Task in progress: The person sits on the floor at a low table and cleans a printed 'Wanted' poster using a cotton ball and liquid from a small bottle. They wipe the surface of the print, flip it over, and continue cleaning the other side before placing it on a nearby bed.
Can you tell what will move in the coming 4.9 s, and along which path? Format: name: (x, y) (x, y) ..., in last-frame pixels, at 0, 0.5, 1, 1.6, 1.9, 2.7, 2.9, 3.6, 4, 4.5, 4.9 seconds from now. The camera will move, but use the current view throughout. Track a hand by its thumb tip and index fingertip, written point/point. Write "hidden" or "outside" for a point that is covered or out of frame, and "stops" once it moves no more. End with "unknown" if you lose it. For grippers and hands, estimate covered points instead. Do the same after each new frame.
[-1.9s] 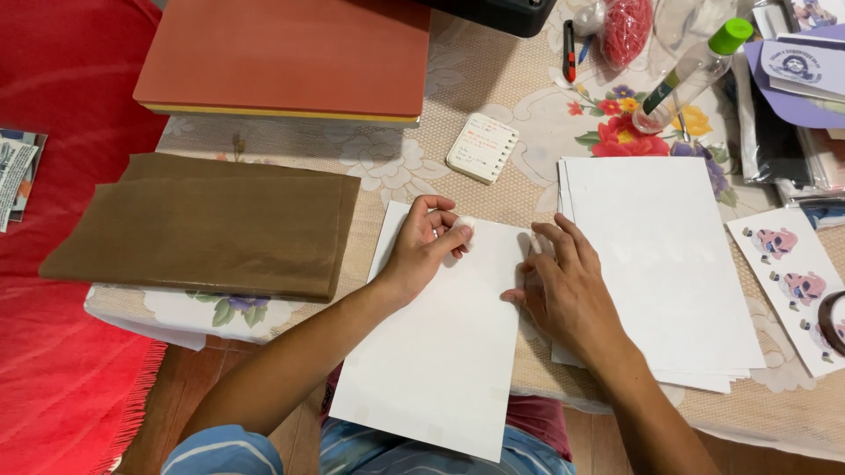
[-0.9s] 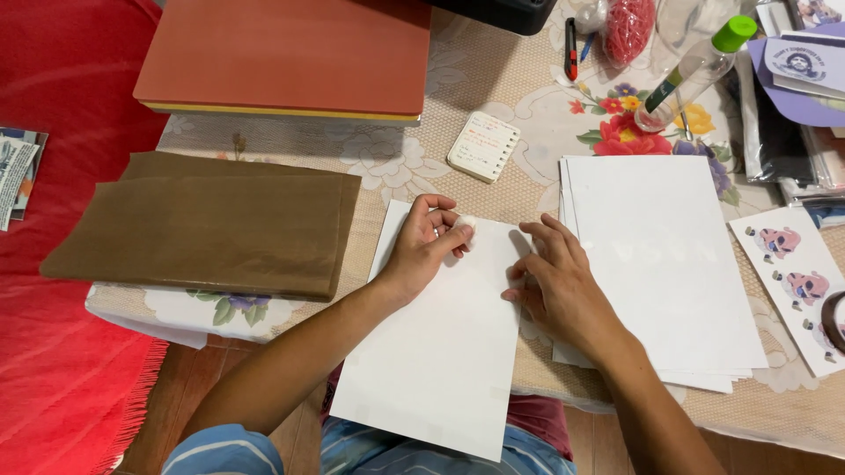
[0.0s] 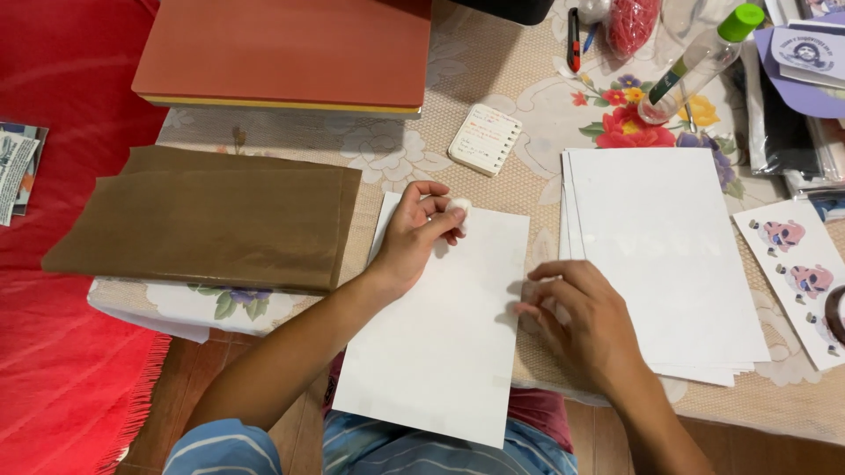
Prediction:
Wanted poster with white back: (438, 317) (438, 317) (438, 317) (438, 317) (438, 317) (455, 318) (461, 301) (516, 308) (501, 325) stops
white cotton ball: (458, 210) (357, 225) (310, 266) (303, 318) (328, 330) (350, 330) (347, 325) (375, 361) (370, 356) (371, 365) (373, 369)
left hand: (459, 212)/(443, 192) (352, 230)/(342, 206) (302, 271)/(295, 252) (301, 325)/(279, 305) (328, 341)/(303, 324) (352, 339)/(322, 321) (353, 335)/(318, 324) (378, 363)/(338, 376) (376, 360)/(343, 368) (380, 368)/(346, 383) (381, 372)/(351, 388)
right hand: (522, 308)/(534, 303) (548, 426)/(550, 417) (578, 406)/(576, 403) (558, 412)/(558, 404) (519, 407)/(513, 371) (526, 381)/(527, 383) (557, 377)/(573, 357) (614, 310)/(592, 314) (626, 292)/(634, 361) (627, 292)/(608, 306) (642, 291)/(620, 314)

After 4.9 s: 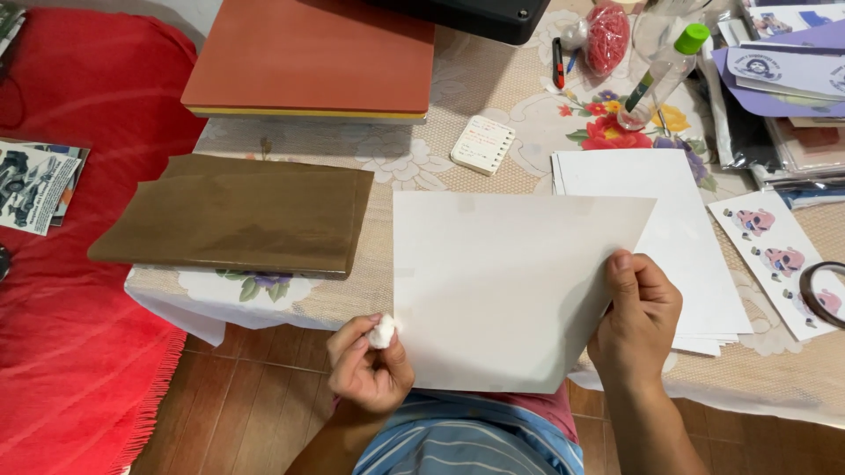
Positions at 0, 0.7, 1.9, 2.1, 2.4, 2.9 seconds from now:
Wanted poster with white back: (502, 289) (539, 247) (485, 246) (468, 255) (482, 251) (495, 240)
white cotton ball: (382, 331) (371, 326) hidden hidden hidden (353, 223)
left hand: (389, 337)/(362, 345) (377, 327)/(340, 335) (405, 266)/(407, 230) (417, 264)/(391, 222) (379, 242)/(367, 216) (353, 232)/(340, 220)
right hand: (621, 257)/(604, 281) (670, 243)/(647, 243) (485, 292)/(544, 245) (506, 280)/(561, 245) (556, 267)/(582, 230) (562, 269)/(581, 238)

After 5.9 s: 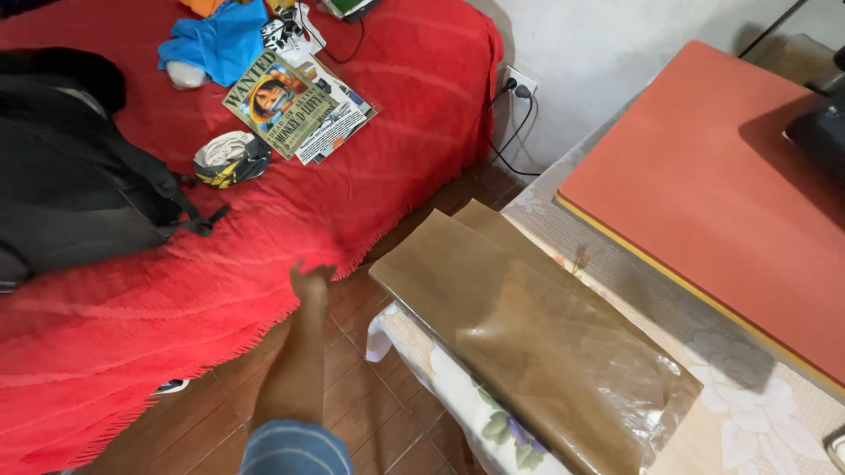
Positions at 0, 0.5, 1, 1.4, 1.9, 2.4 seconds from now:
left hand: (320, 258)/(310, 254) outside/(414, 453) outside outside outside outside

